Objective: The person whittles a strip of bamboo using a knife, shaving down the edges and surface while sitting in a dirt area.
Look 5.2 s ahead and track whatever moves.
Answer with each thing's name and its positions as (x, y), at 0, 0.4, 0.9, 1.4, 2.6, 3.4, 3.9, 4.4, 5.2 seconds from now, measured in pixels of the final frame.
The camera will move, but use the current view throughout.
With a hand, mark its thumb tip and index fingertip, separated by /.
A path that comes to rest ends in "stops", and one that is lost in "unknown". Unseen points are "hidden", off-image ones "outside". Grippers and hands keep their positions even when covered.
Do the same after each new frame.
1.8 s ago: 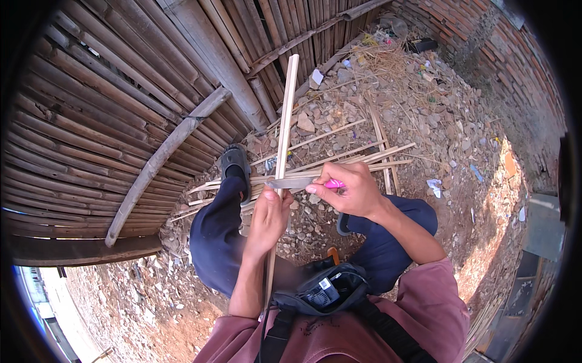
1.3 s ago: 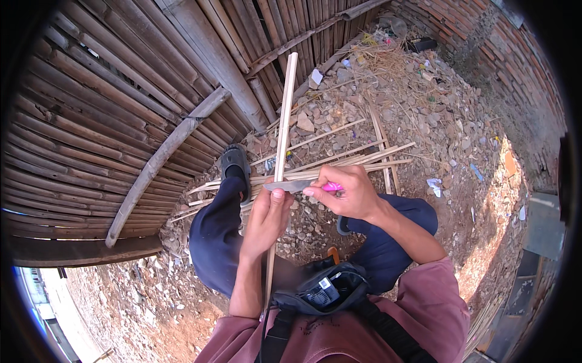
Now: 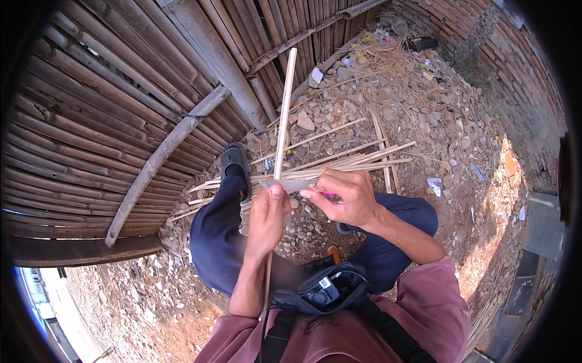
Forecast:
long pale bamboo strip: (278, 171) (278, 170) (279, 168) (280, 168) (278, 166) (291, 182) (299, 186) (301, 183) (283, 174)
knife with pink handle: (304, 185) (303, 184) (304, 179) (306, 180) (305, 179) (322, 140) (346, 106) (381, 90) (317, 177)
left hand: (275, 183)/(282, 207) (273, 180)/(281, 208) (266, 177)/(285, 200) (264, 180)/(288, 196) (264, 177)/(282, 201) (301, 189)/(295, 195) (309, 196)/(300, 205) (301, 194)/(298, 209) (262, 182)/(287, 183)
right hand: (306, 195)/(320, 193) (305, 193)/(321, 194) (307, 188)/(321, 188) (311, 187)/(324, 187) (309, 186)/(324, 189) (322, 151)/(335, 155) (348, 108)/(361, 115) (385, 89)/(392, 100) (322, 183)/(338, 178)

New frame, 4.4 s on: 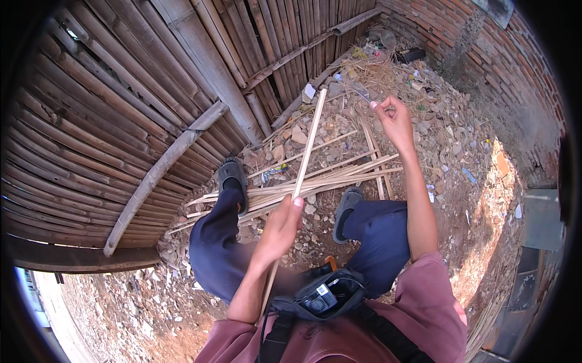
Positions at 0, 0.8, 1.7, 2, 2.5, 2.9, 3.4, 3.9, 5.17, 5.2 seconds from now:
long pale bamboo strip: (297, 191) (280, 182) (281, 181) (281, 181) (278, 181) (276, 181) (273, 180) stops
knife with pink handle: (369, 102) (312, 183) (313, 187) (313, 187) (311, 188) (309, 187) (305, 189) (302, 188) stops
left hand: (297, 200)/(295, 215) (261, 189)/(284, 191) (281, 197)/(280, 181) (282, 197)/(279, 181) (280, 193)/(273, 175) (278, 192)/(272, 175) (273, 191)/(269, 177) (269, 189)/(265, 176) stops
right hand: (373, 101)/(381, 111) (317, 189)/(331, 184) (319, 193)/(332, 189) (317, 192)/(331, 189) (317, 193)/(330, 190) (313, 193)/(327, 190) (309, 194)/(323, 193) (306, 195)/(317, 194) stops

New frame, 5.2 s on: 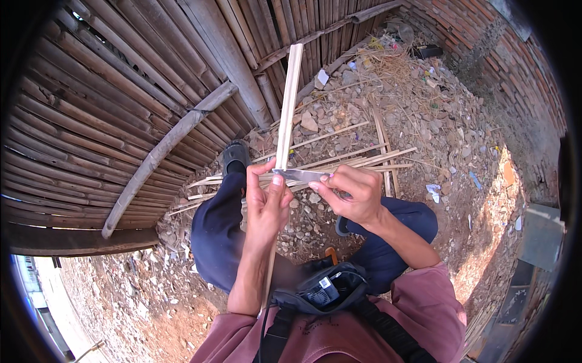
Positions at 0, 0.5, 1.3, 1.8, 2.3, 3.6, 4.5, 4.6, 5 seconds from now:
long pale bamboo strip: (281, 164) (284, 163) (284, 161) (289, 162) (289, 162) (290, 160) (291, 172) (295, 179) (303, 181)
knife with pink handle: (313, 177) (315, 175) (317, 172) (314, 173) (313, 175) (315, 170) (314, 165) (334, 134) (354, 119)
left hand: (276, 175)/(277, 162) (280, 177)/(278, 162) (278, 172)/(278, 162) (284, 174)/(284, 164) (283, 174)/(282, 169) (281, 172)/(291, 201) (295, 176)/(293, 190) (299, 184)/(296, 197) (303, 189)/(302, 203)
right hand: (316, 185)/(328, 185) (318, 183)/(331, 183) (318, 180)/(333, 180) (316, 182)/(330, 181) (317, 183)/(327, 182) (317, 179)/(332, 179) (318, 166)/(332, 167) (341, 135)/(352, 142) (353, 124)/(364, 130)

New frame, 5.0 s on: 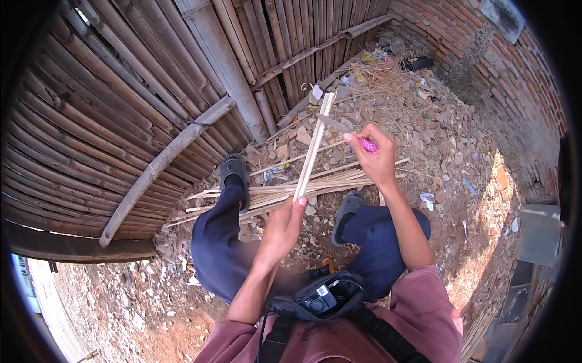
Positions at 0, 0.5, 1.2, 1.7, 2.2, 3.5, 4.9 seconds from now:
long pale bamboo strip: (300, 191) (308, 198) (302, 196) (316, 193) (316, 193) (289, 183) (283, 178)
knife with pink handle: (346, 132) (357, 120) (379, 106) (359, 119) (361, 124) (317, 165) (312, 190)
left hand: (300, 198)/(299, 213) (309, 204)/(305, 219) (309, 202)/(307, 216) (306, 195)/(325, 204) (310, 199)/(322, 202) (298, 211)/(293, 187) (289, 197)/(280, 174)
right hand: (346, 136)/(357, 141) (358, 122)/(367, 128) (368, 116)/(364, 105) (345, 123)/(335, 122) (344, 131)/(334, 122) (321, 170)/(326, 158) (313, 195)/(311, 183)

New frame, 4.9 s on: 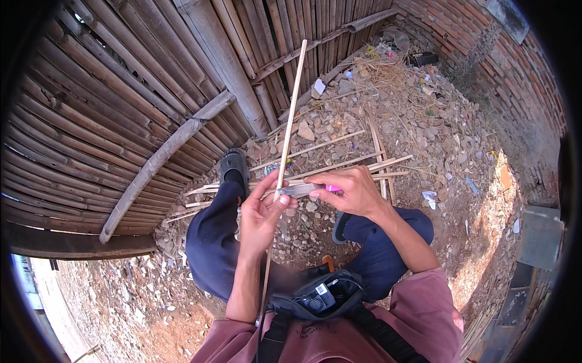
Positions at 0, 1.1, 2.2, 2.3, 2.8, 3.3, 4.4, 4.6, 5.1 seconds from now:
left hand: (287, 196)/(279, 172) (275, 189)/(287, 178) (277, 189)/(283, 186) (277, 189)/(283, 187) (270, 187)/(276, 189) (269, 186)/(275, 188) (272, 185)/(279, 181) stops

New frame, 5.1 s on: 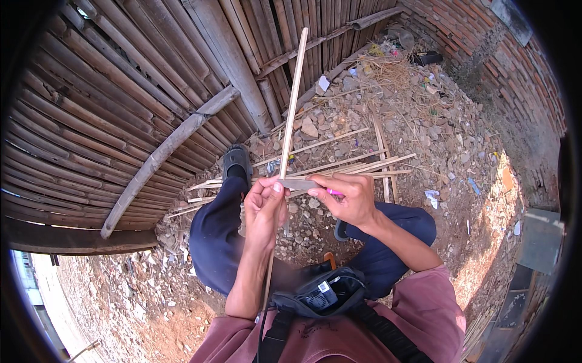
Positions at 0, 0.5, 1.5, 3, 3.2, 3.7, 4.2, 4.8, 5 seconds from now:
long pale bamboo strip: (283, 170) (281, 168) (285, 166) (299, 170) (299, 168) (310, 183) (301, 170) (296, 170) (292, 169)
knife with pink handle: (313, 185) (312, 184) (313, 180) (305, 178) (308, 175) (347, 133) (311, 180) (323, 177) (324, 178)
left hand: (277, 182)/(282, 179) (275, 180)/(281, 182) (276, 175)/(280, 188) (303, 191)/(298, 184) (298, 190)/(296, 181) (310, 200)/(306, 189) (288, 188)/(301, 199) (280, 183)/(291, 174) (280, 183)/(288, 172)
right hand: (313, 192)/(313, 178) (312, 191)/(314, 177) (314, 187)/(317, 172) (309, 185)/(320, 182) (310, 180)/(323, 181) (348, 139)/(357, 144) (313, 186)/(324, 183) (324, 183)/(338, 180) (327, 184)/(342, 180)

